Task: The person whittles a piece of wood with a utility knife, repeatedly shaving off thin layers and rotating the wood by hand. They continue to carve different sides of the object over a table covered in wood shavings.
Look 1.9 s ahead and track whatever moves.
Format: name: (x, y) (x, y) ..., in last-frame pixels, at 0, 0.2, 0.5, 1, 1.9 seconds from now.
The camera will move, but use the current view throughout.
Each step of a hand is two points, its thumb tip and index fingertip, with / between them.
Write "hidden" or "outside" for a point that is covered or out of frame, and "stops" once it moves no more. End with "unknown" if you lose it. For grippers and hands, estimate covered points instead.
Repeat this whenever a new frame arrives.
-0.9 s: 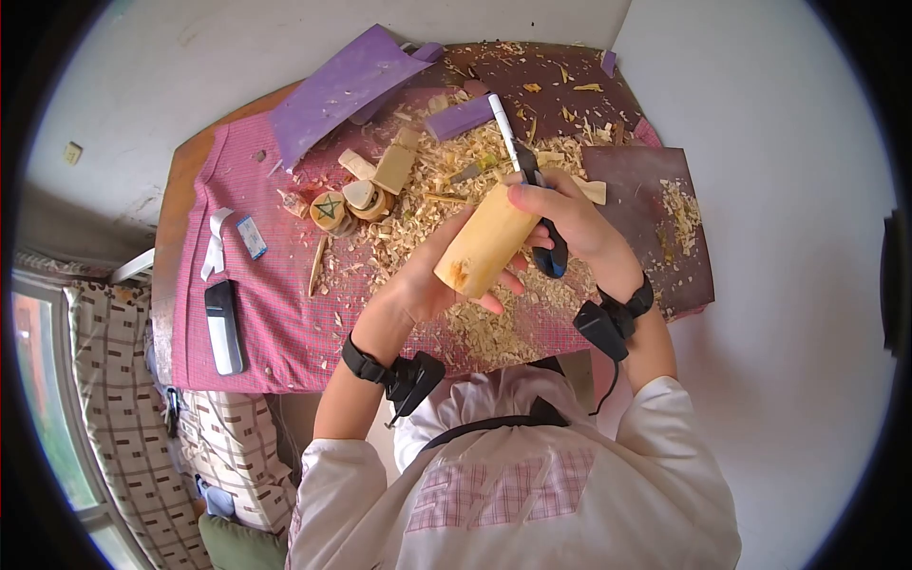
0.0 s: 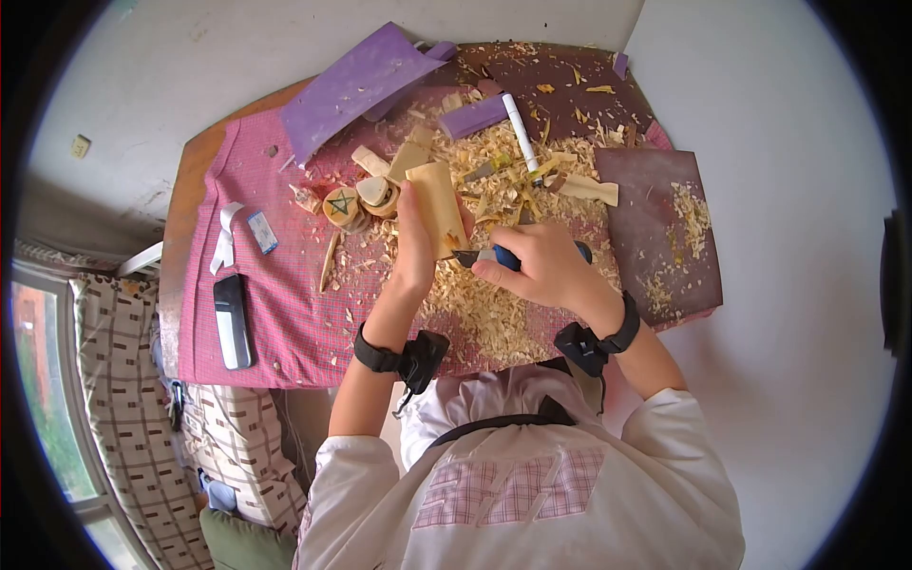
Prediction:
pale wooden block: (439, 209) (440, 217) (439, 214) (442, 214) (470, 221)
blue and black utility knife: (522, 256) (524, 263) (527, 257) (527, 260) (545, 256)
left hand: (409, 181)/(459, 195) (409, 187)/(461, 201) (408, 183)/(460, 197) (409, 184)/(458, 194) (442, 187)/(486, 209)
right hand: (473, 271)/(511, 259) (473, 283)/(509, 266) (476, 282)/(514, 261) (470, 275)/(510, 259) (490, 282)/(531, 264)

